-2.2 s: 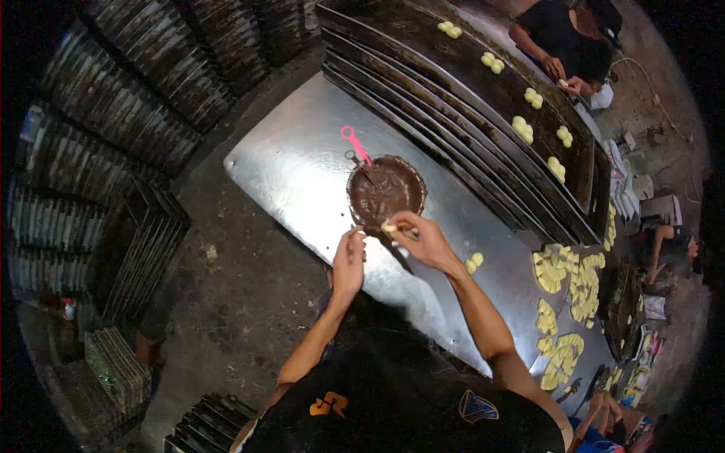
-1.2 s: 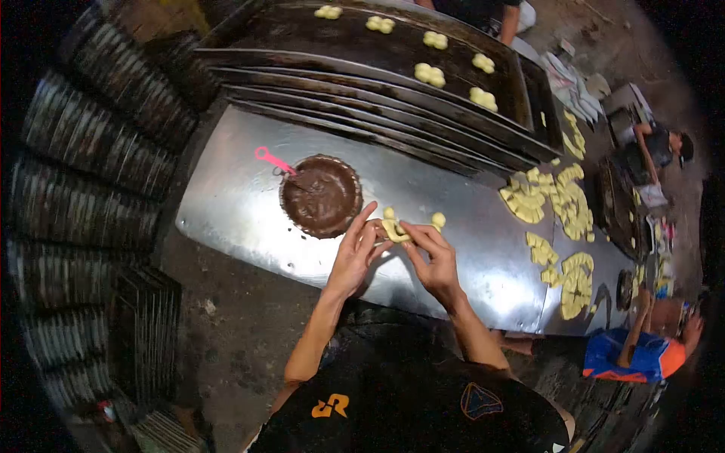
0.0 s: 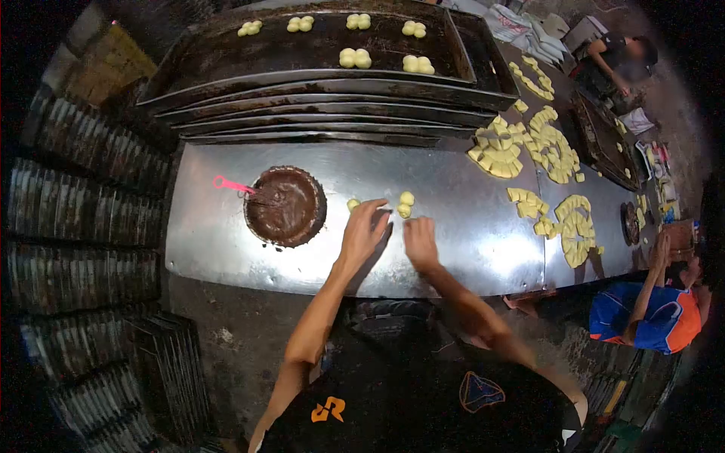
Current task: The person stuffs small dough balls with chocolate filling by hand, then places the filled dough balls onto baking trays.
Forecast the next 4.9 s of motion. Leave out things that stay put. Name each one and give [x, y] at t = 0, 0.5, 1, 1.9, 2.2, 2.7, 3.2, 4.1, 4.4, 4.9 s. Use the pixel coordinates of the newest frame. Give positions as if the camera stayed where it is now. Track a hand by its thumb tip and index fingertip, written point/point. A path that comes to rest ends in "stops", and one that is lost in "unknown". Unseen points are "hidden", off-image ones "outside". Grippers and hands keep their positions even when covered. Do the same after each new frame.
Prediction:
small yellow dough ball: [404, 210] [395, 208] [384, 206] [292, 230] [294, 231] [331, 235] [365, 234] hidden hidden [429, 245]
left hand: [388, 219]/[384, 202] [400, 202]/[401, 191] [382, 203]/[383, 199] [280, 256]/[289, 250] [275, 258]/[273, 250] [305, 236]/[310, 219] [357, 236]/[354, 216] [334, 239]/[331, 228] [359, 223]/[358, 211] [429, 219]/[440, 208]
right hand: [402, 237]/[405, 229] [407, 242]/[409, 239] [429, 227]/[432, 213] [293, 236]/[283, 228] [296, 233]/[288, 229] [342, 239]/[335, 226] [372, 232]/[372, 224] [371, 250]/[368, 245] [380, 246]/[379, 238] [423, 249]/[430, 233]

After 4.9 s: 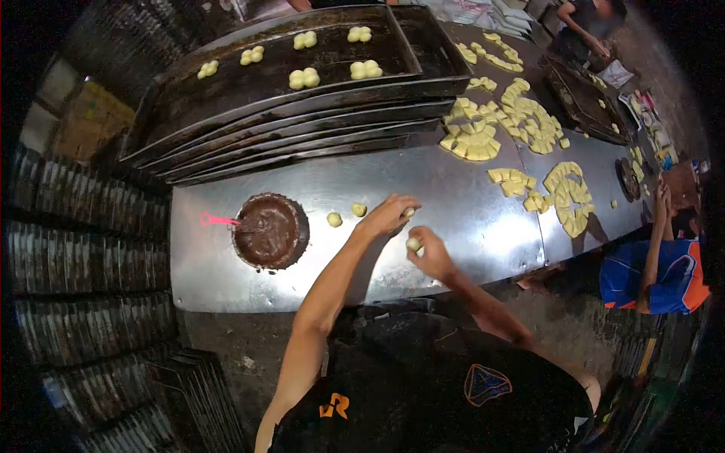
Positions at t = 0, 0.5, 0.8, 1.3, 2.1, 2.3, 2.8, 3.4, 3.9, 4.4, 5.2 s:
small yellow dough ball: [413, 243] [412, 214] stops
small yellow dough ball: [358, 210] [363, 207] [367, 206] [321, 252] [281, 259] [297, 262] [339, 240] [355, 252] hidden hidden [414, 227]
small yellow dough ball: [334, 219] [334, 219] [334, 219] [334, 219] [334, 219] [334, 219] [334, 219] [334, 219] [334, 219] [334, 219] [350, 233]
left hand: [409, 218]/[418, 205] [382, 222]/[382, 193] [362, 207]/[360, 198] [310, 258]/[311, 252] [264, 275]/[258, 264] [271, 265]/[273, 251] [321, 259]/[318, 232] [357, 260]/[340, 238] [317, 256]/[305, 243] [340, 227]/[328, 212] [345, 240]/[343, 231]
right hand: [408, 248]/[412, 232] [409, 219]/[411, 201] [383, 216]/[382, 205] [319, 245]/[314, 246] [272, 254]/[273, 253] [296, 251]/[292, 252] [332, 250]/[328, 244] [364, 245]/[363, 242] [346, 251]/[345, 246] [368, 248]/[365, 241] [349, 239]/[343, 227]

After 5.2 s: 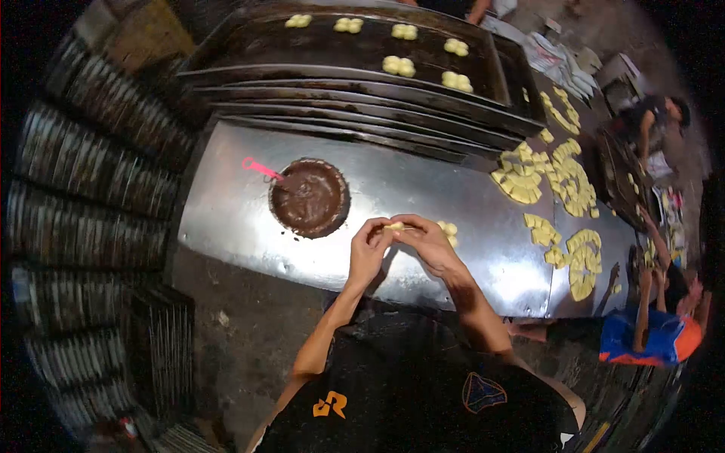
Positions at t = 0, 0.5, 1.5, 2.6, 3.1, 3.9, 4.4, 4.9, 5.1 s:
small yellow dough ball: [442, 226] [442, 226] [442, 226] [442, 226] [442, 226] [442, 226] [442, 224] [422, 241] [420, 230]
small yellow dough ball: [451, 229] [451, 229] [451, 229] [451, 229] [451, 229] [451, 229] [452, 227] [432, 243] [431, 231]
small yellow dough ball: [452, 241] [452, 241] [452, 241] [452, 241] [452, 241] [453, 241] [452, 238] [433, 251] [434, 237]
small yellow dough ball: [395, 226] [316, 223] [348, 237] hidden hidden [428, 239] [442, 235] [422, 250] [419, 235]
left hand: [390, 231]/[390, 222] [304, 245]/[310, 239] [326, 233]/[332, 218] [376, 242]/[361, 216] [353, 246]/[349, 232] [430, 247]/[427, 228] [437, 238]/[443, 216] [421, 254]/[425, 235] [415, 239]/[421, 225]
right hand: [397, 232]/[393, 218] [321, 226]/[315, 219] [366, 242]/[357, 231] [376, 236]/[375, 233] [386, 251]/[385, 245] [455, 249]/[459, 242] [451, 242]/[457, 222] [428, 256]/[429, 236] [425, 244]/[427, 228]

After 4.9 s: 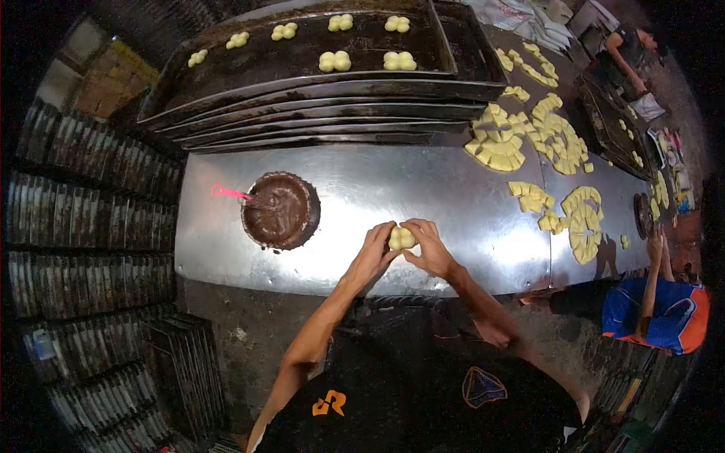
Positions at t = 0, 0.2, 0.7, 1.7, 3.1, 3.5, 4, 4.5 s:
small yellow dough ball: [395, 233] [390, 222] [393, 219] hidden [265, 66] stops
small yellow dough ball: [406, 233] [402, 222] [397, 223] hidden [276, 63] stops
small yellow dough ball: [408, 241] [405, 228] [397, 233] hidden [277, 70] stops
small yellow dough ball: [394, 243] [388, 228] [393, 231] hidden [263, 73] stops
cut yellow dough piece: hidden hidden hidden hidden [477, 161] [362, 198] [351, 220] [325, 249]
cut yellow dough piece: hidden hidden hidden hidden [484, 168] [376, 198] [372, 203] [369, 204]
cut yellow dough piece: hidden hidden hidden hidden [489, 177] [389, 197] stops
cut yellow dough piece: hidden hidden hidden hidden [498, 171] [401, 188] [392, 187] [393, 188]
left hand: [396, 246]/[397, 226] [388, 232]/[390, 217] [405, 252]/[382, 212] [305, 51]/[273, 35] [476, 170]/[470, 163] [368, 205]/[357, 189] [346, 225]/[345, 214] [316, 250]/[315, 246]
right hand: [405, 247]/[402, 227] [398, 235]/[397, 219] [401, 232]/[409, 211] [418, 232]/[415, 223] [500, 167]/[491, 163] [407, 198]/[401, 188] [390, 190]/[395, 172] [332, 243]/[323, 239]

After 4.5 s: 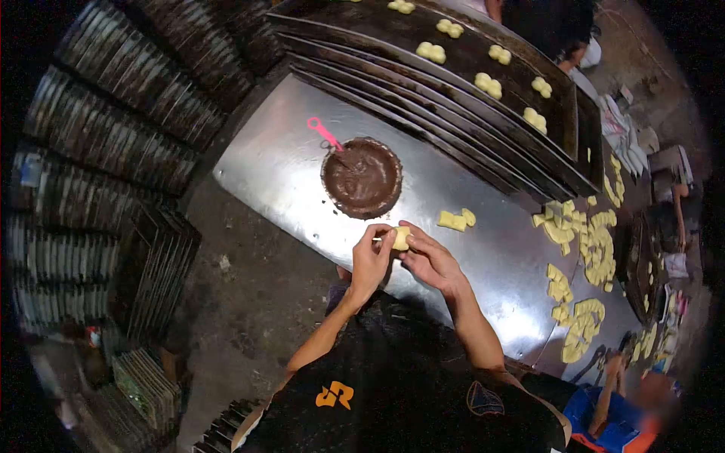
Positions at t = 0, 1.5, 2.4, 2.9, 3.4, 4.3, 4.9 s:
cut yellow dough piece: [400, 238] [434, 236] [445, 256] hidden hidden [459, 251] [459, 251]
cut yellow dough piece: [447, 220] [447, 220] [447, 220] [450, 223] [423, 240] [373, 229] [358, 212]
left hand: [392, 234]/[390, 230] [426, 229]/[434, 215] [440, 253]/[443, 231] [449, 227]/[448, 216] [419, 247]/[415, 232] [361, 231]/[361, 230] [335, 219]/[333, 210]
right hand: [412, 236]/[401, 228] [450, 251]/[450, 234] [463, 254]/[463, 252] [433, 260]/[437, 258] [461, 262]/[467, 255] [381, 225]/[373, 220] [367, 216]/[364, 210]

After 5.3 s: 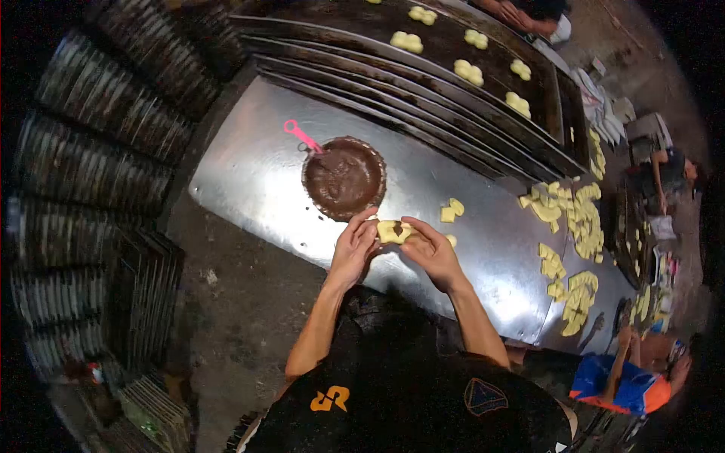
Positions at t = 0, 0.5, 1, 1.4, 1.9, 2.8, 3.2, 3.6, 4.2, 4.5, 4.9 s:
cut yellow dough piece: [393, 231] [415, 233] hidden hidden hidden hidden [463, 249] stops
cut yellow dough piece: [447, 214] [447, 214] [447, 214] [447, 214] [447, 214] [428, 240] [363, 230] [351, 202] [395, 234] [413, 242] [399, 233]
left hand: [373, 226]/[376, 210] [406, 236]/[406, 219] [385, 239]/[379, 222] [385, 240]/[385, 227] [426, 224]/[428, 211] [426, 244]/[424, 234] [350, 238]/[347, 234] [328, 222]/[326, 213] [377, 229]/[377, 212] [406, 239]/[412, 217] [396, 234]/[399, 224]
right hand: [409, 240]/[401, 224] [422, 240]/[420, 229] [398, 249]/[397, 242] [393, 254]/[396, 248] [408, 249]/[410, 243] [438, 244]/[432, 235] [371, 226]/[362, 219] [360, 204]/[349, 199] [406, 250]/[403, 227] [422, 246]/[417, 231] [412, 240]/[409, 231]

